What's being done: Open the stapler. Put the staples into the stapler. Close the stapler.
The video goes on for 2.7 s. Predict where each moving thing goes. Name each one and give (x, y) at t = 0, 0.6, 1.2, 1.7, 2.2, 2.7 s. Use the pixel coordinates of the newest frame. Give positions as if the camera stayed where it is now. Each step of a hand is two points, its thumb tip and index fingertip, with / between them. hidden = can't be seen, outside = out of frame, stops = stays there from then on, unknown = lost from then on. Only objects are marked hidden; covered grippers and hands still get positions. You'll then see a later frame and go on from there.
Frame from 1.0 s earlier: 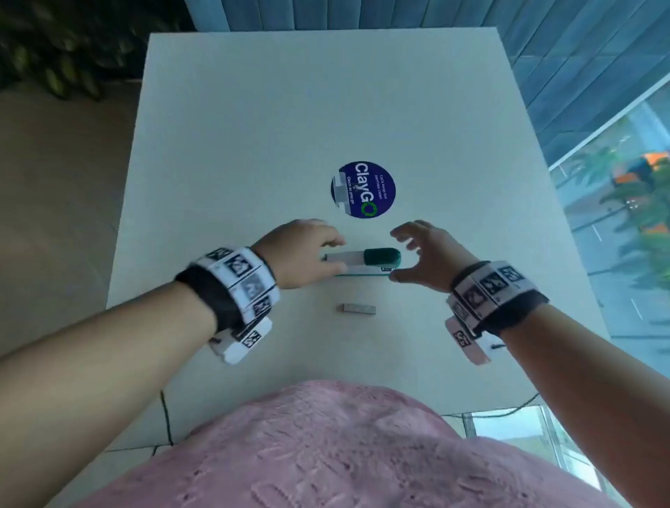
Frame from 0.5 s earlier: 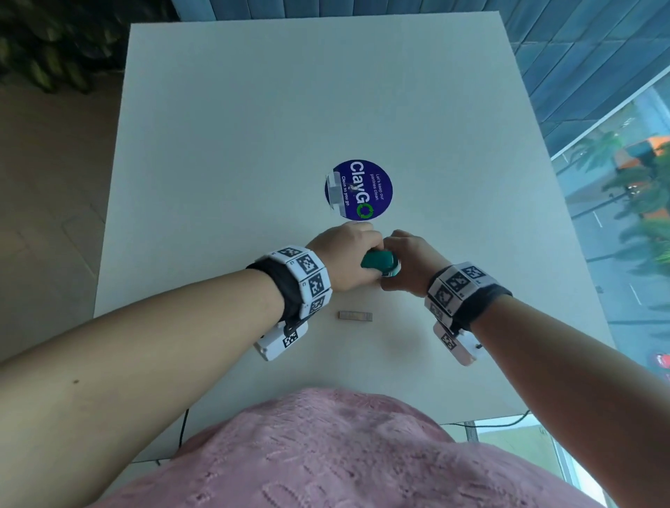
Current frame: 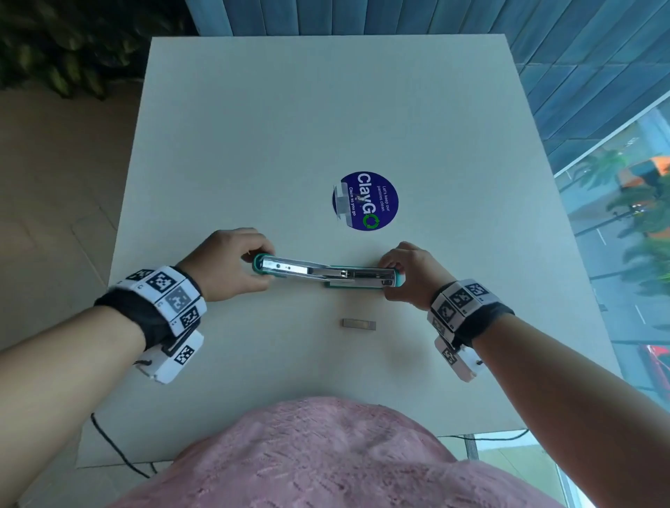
green and white stapler: (345, 274) (340, 276) (337, 275) (335, 275) (340, 273) (373, 270)
strip of silver staples: (358, 325) (358, 325) (374, 272) (374, 273) (369, 274) hidden
left hand: (267, 280)/(272, 264) (269, 287)/(271, 272) (267, 287)/(272, 271) (267, 287)/(272, 271) (266, 281)/(271, 263) (375, 278)/(375, 261)
right hand: (387, 293)/(381, 273) (361, 339)/(355, 313) (375, 277)/(371, 275) (373, 282)/(368, 268) (388, 290)/(388, 270) (387, 290)/(388, 269)

